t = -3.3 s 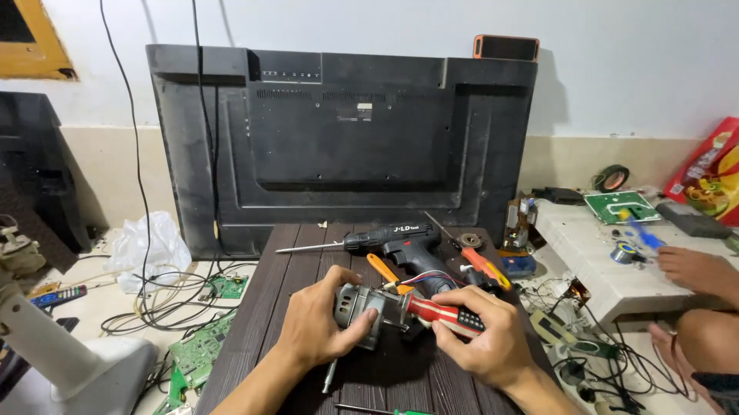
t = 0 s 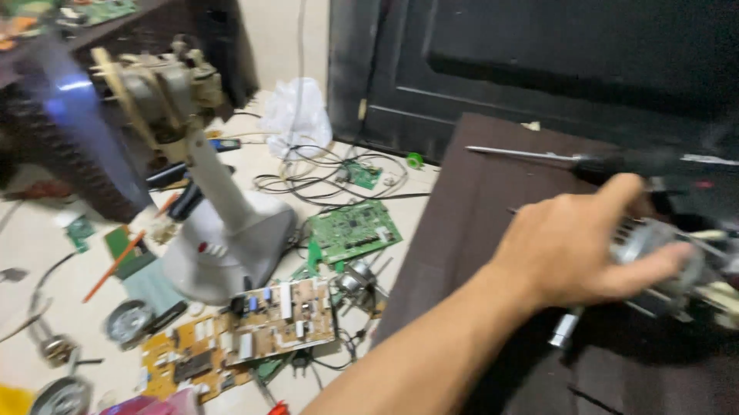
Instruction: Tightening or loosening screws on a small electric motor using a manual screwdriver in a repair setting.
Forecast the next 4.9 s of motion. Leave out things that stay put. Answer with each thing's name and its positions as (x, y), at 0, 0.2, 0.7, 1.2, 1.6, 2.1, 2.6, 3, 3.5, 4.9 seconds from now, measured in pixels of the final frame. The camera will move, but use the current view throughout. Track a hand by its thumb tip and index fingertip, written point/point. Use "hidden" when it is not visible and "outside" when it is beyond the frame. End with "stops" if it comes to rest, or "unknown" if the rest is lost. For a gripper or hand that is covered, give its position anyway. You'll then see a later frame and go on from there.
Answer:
silver electric motor: (652, 263) (605, 256) (595, 269) (585, 271) (581, 268) (579, 268) (583, 268) (582, 270) (588, 279) (602, 292)
stars-and-stripes screwdriver: hidden outside outside outside outside outside outside (724, 314) (707, 336) outside
left hand: (668, 259)/(631, 215) (626, 246)/(600, 214) (604, 261)/(593, 229) (592, 265)/(579, 232) (586, 261)/(572, 227) (588, 260)/(575, 225) (590, 262)/(581, 228) (590, 267)/(582, 227) (596, 277)/(587, 235) (608, 293)/(598, 247)

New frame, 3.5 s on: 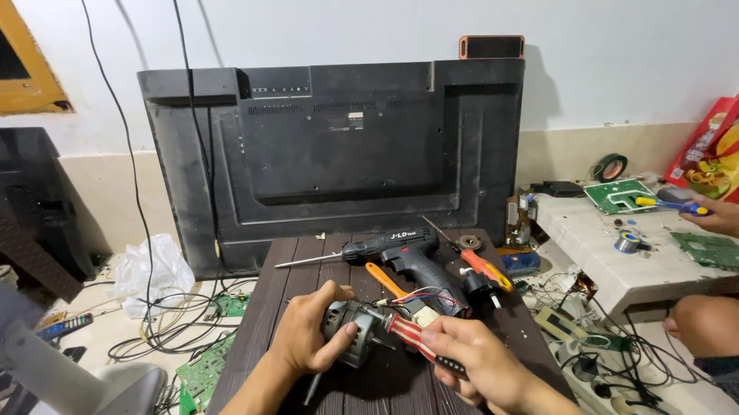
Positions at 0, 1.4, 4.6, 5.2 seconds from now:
stars-and-stripes screwdriver: (420, 341) (422, 341) (539, 382) (539, 382)
left hand: (351, 330)/(347, 302) (358, 338)/(351, 309) (332, 282)/(334, 295) (350, 322)/(355, 295)
right hand: (430, 336)/(425, 352) (416, 351)/(422, 317) unknown

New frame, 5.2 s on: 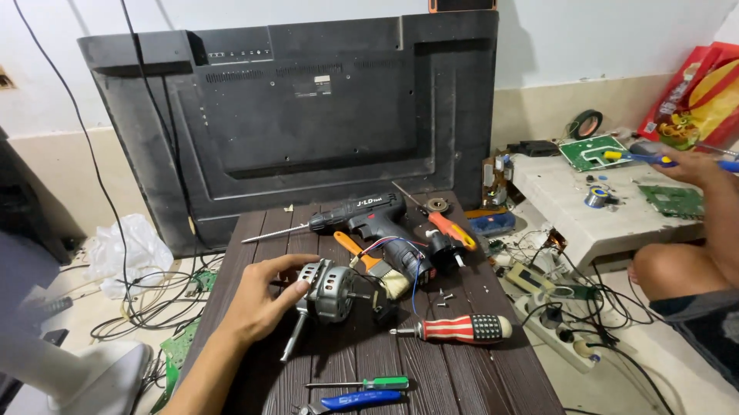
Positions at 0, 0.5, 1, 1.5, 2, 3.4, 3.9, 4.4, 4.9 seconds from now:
black plastic gearbox with white pin: (443, 248) (443, 248) (445, 243) (447, 239) (448, 234) (383, 260) (361, 277) stops
left hand: (310, 287)/(318, 261) (325, 297)/(323, 257) (326, 300)/(321, 256) (285, 254)/(286, 249) (317, 286)/(322, 251) (343, 310)/(327, 250) (347, 315)/(335, 251) stops
right hand: (680, 160)/(654, 157) (368, 304)/(371, 305) (436, 212)/(437, 213) (433, 240)/(450, 233) (439, 242)/(454, 227) (398, 260)/(375, 242) (373, 301)/(357, 252) (373, 308)/(357, 261) (372, 306)/(363, 262)

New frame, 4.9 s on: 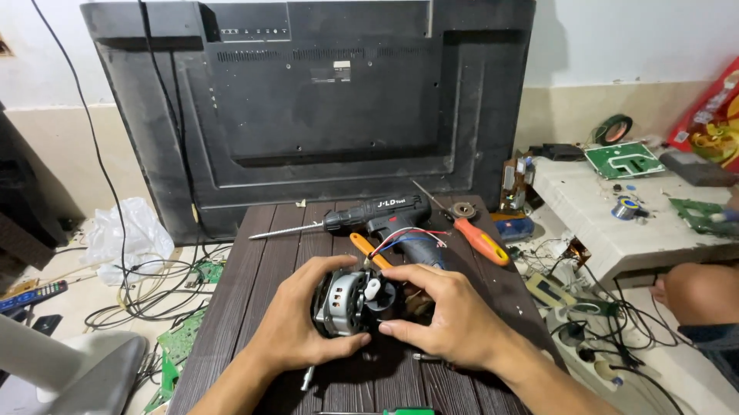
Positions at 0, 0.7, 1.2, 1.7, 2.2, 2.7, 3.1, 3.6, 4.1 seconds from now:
right hand: (393, 332)/(385, 280) (392, 334)/(389, 275) (383, 318)/(399, 283) (379, 316)/(400, 288) (380, 312)/(400, 290) (380, 323)/(398, 291) (387, 330)/(389, 294) (398, 324)/(395, 290) (406, 315)/(401, 282)

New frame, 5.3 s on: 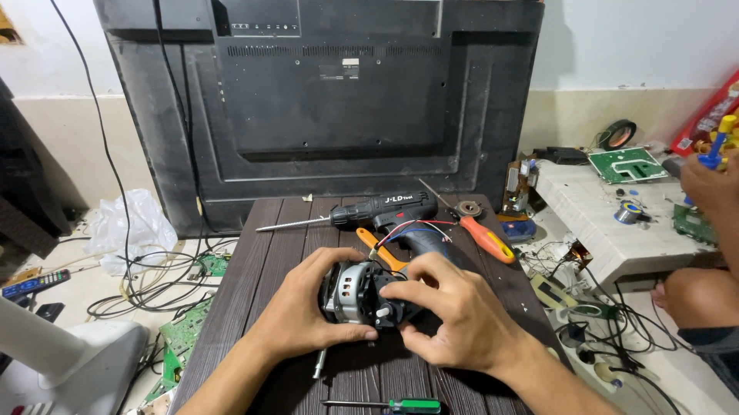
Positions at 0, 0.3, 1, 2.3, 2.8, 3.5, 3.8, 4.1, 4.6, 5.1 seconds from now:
black plastic gearbox with white pin: (394, 304) (390, 299) (403, 299) (377, 299) (370, 303) (362, 307) (367, 308) (377, 301) (378, 286) (384, 288)
small silver screw: hidden hidden hidden hidden hidden (489, 311) (480, 314) (481, 310) (380, 290) (378, 280)
left hand: (374, 340)/(362, 260) (373, 338)/(360, 259) (366, 335)/(360, 262) (378, 351)/(363, 264) (377, 340)/(370, 269) (363, 340)/(364, 262) (365, 337)/(367, 263) (380, 327)/(362, 260) (397, 302)/(351, 248) (374, 296)/(350, 246)
right hand: (409, 326)/(388, 294) (414, 324)/(387, 298) (423, 324)/(401, 298) (386, 315)/(387, 296) (381, 322)/(386, 305) (465, 250)/(463, 267) (493, 313)/(486, 300) (495, 310)/(488, 306) (397, 291)/(392, 285) (390, 283)/(386, 278)

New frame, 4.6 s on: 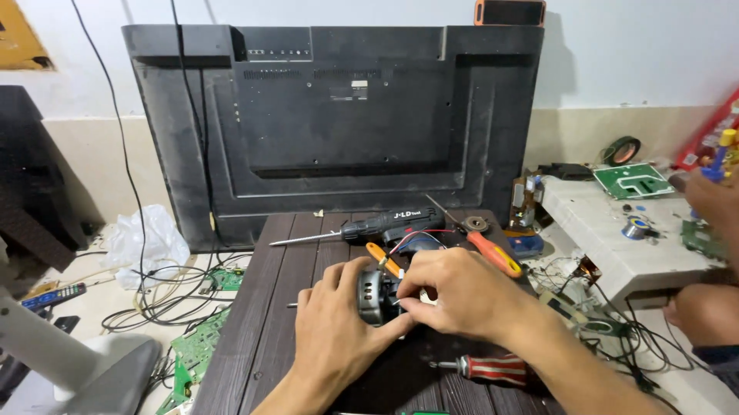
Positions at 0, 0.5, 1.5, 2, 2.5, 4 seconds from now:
black plastic gearbox with white pin: (393, 300) (398, 302) (401, 315) (400, 316) (402, 314) (404, 304)
green-handled screwdriver: outside outside outside outside outside (459, 302)
left hand: (411, 316)/(366, 262) (389, 309)/(365, 261) (383, 311)/(383, 291) stops
right hand: (412, 304)/(407, 299) (405, 297)/(400, 292) (401, 299)/(400, 295) (400, 300)/(402, 295) (399, 296)/(414, 301) (483, 313)/(464, 294)

